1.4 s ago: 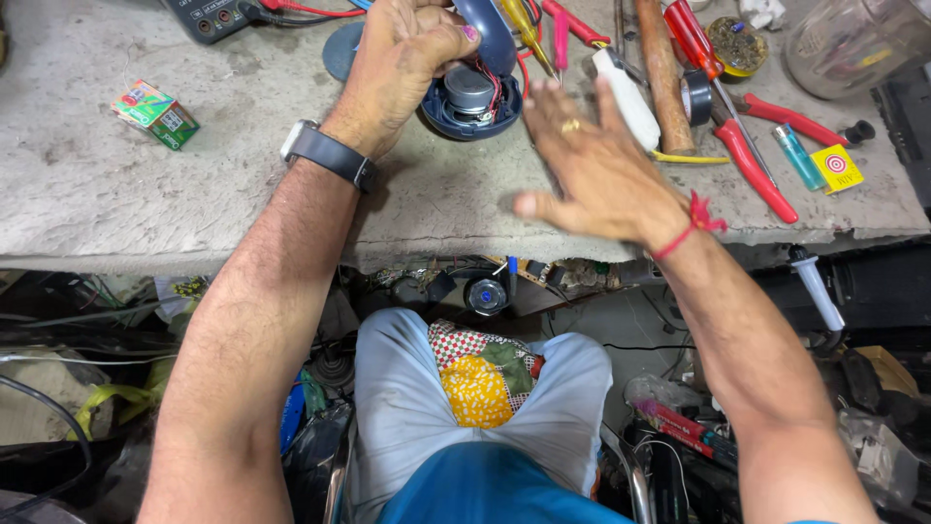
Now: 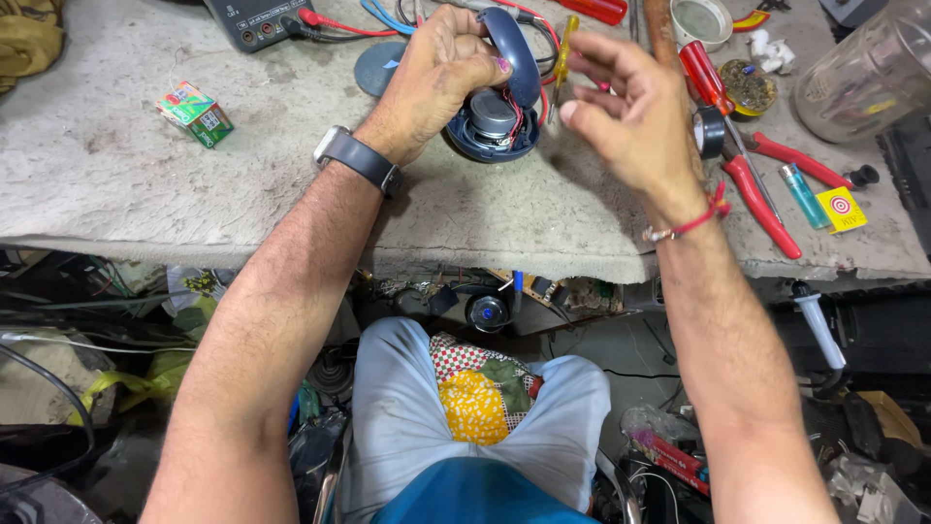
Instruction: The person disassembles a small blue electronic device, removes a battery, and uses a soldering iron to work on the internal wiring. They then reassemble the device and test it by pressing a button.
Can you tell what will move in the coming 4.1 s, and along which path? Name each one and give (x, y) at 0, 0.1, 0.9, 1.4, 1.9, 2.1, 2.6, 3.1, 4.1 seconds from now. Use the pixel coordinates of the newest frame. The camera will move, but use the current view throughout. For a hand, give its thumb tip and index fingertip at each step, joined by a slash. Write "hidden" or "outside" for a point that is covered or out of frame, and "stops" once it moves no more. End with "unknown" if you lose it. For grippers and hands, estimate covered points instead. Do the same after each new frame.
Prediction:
left hand: (497, 64)/(498, 34) (496, 64)/(501, 36) (503, 50)/(510, 52) (499, 49)/(506, 59) (501, 50)/(507, 53) (501, 49)/(507, 54) (497, 51)/(501, 50) (505, 58)/(499, 43) (506, 36)/(527, 43)
right hand: (567, 109)/(572, 45) (549, 108)/(552, 15) (522, 130)/(520, 9) (518, 124)/(522, 32) (518, 126)/(528, 40) (518, 125)/(528, 40) (516, 127)/(531, 43) (530, 129)/outside (523, 114)/(540, 7)

